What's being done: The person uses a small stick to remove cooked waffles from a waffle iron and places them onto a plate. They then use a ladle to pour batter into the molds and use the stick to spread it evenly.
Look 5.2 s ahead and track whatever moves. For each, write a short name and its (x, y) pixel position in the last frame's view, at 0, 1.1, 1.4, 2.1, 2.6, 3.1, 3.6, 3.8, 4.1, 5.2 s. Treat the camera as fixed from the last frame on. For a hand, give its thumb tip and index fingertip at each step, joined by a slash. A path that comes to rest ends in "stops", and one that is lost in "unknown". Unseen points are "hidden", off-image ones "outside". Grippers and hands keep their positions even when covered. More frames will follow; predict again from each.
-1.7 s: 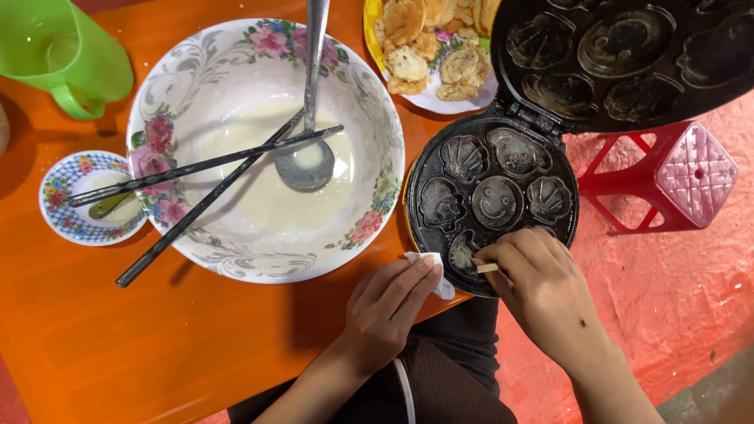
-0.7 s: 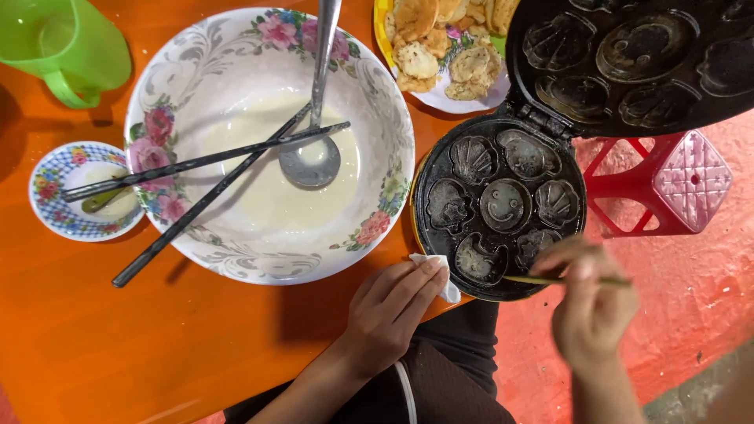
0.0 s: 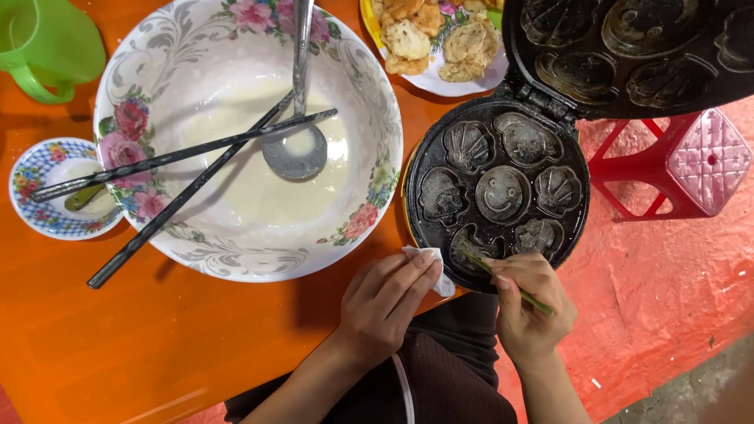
small bamboo stick: (510, 285) (505, 281) (502, 285) (493, 294) (495, 288) (508, 303) (497, 305) (491, 299) stops
right hand: (505, 275)/(500, 280) (497, 273)/(494, 278) (493, 275)/(491, 278) (479, 280)/(487, 284) (487, 279)/(493, 284) (500, 295)/(509, 300) (476, 287)/(493, 303) (477, 281)/(490, 301) (481, 288)/(495, 308) (479, 285)/(488, 302)

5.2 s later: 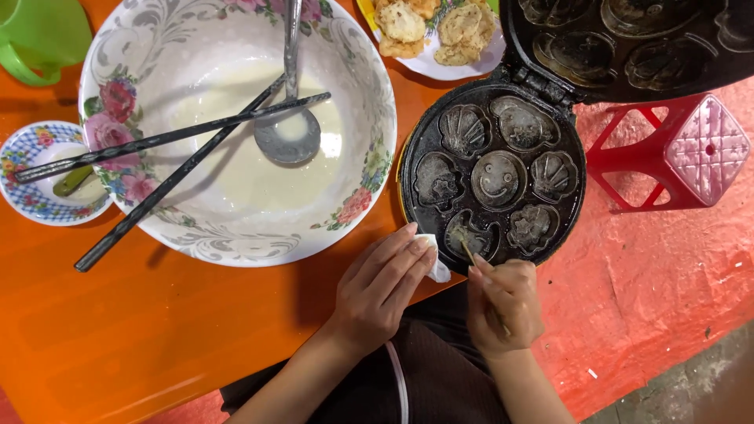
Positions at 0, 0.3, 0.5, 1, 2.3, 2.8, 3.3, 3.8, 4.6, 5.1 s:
small bamboo stick: (485, 286) (510, 278) (512, 284) (498, 280) (499, 275) (499, 279) (495, 278) (523, 282) (532, 276) (497, 268)
right hand: (473, 271)/(482, 288) (499, 268)/(510, 283) (500, 269)/(516, 290) (481, 264)/(494, 278) (485, 261)/(498, 277) (484, 259)/(498, 280) (475, 253)/(485, 275) (510, 265)/(524, 284) (522, 258)/(534, 277) (474, 253)/(463, 236)

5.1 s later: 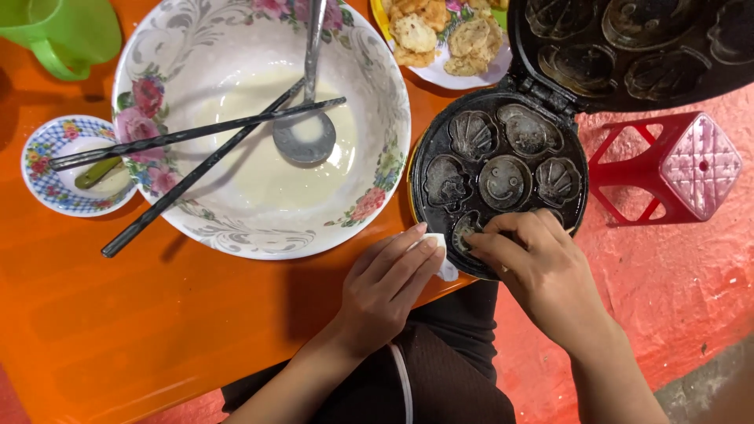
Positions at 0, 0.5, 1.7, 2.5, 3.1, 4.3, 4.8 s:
small bamboo stick: (504, 267) (511, 267) (497, 249) (520, 178) hidden (597, 271) (537, 240)
right hand: (481, 253)/(471, 236) (480, 249)/(475, 245) (479, 237)/(482, 236) (496, 156)/(511, 166) (502, 35)/(505, 34) (640, 285)/(588, 281) (557, 218)/(536, 245)

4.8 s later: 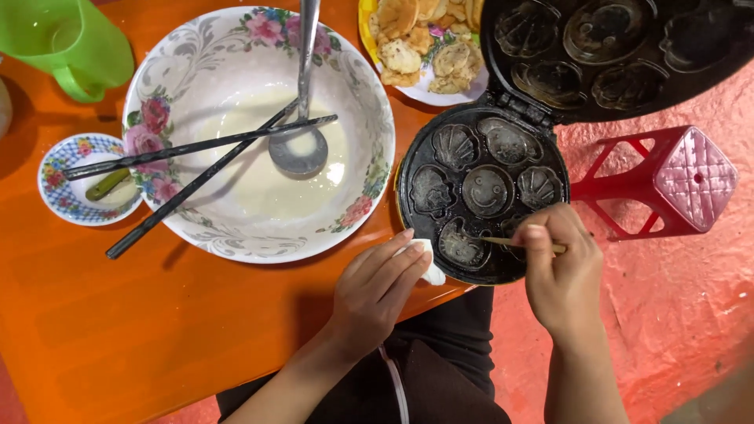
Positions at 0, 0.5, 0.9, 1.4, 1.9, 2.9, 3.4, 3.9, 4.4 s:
small bamboo stick: (518, 243) (517, 238) (517, 235) (517, 234) (524, 24) (518, 267) (503, 266) (487, 274) (478, 275)
folded white tissue: (426, 259) (426, 260) (424, 261) (423, 261) (424, 263) (427, 258) (446, 260) stops
left hand: (422, 267)/(430, 256) (411, 273)/(427, 256) (408, 272)/(426, 257) (408, 270)/(426, 257) (419, 270)/(425, 263) (424, 265)/(429, 256) (439, 273)/(446, 257) (445, 272)/(444, 254) (446, 275)/(444, 258)
right hand: (535, 220)/(519, 248) (478, 250)/(463, 229) (486, 241)/(464, 237) (490, 239)/(479, 245) (474, 30)/(477, 34) (558, 261)/(510, 265) (494, 270)/(494, 262) (478, 265)/(478, 268) (471, 261)/(475, 276)

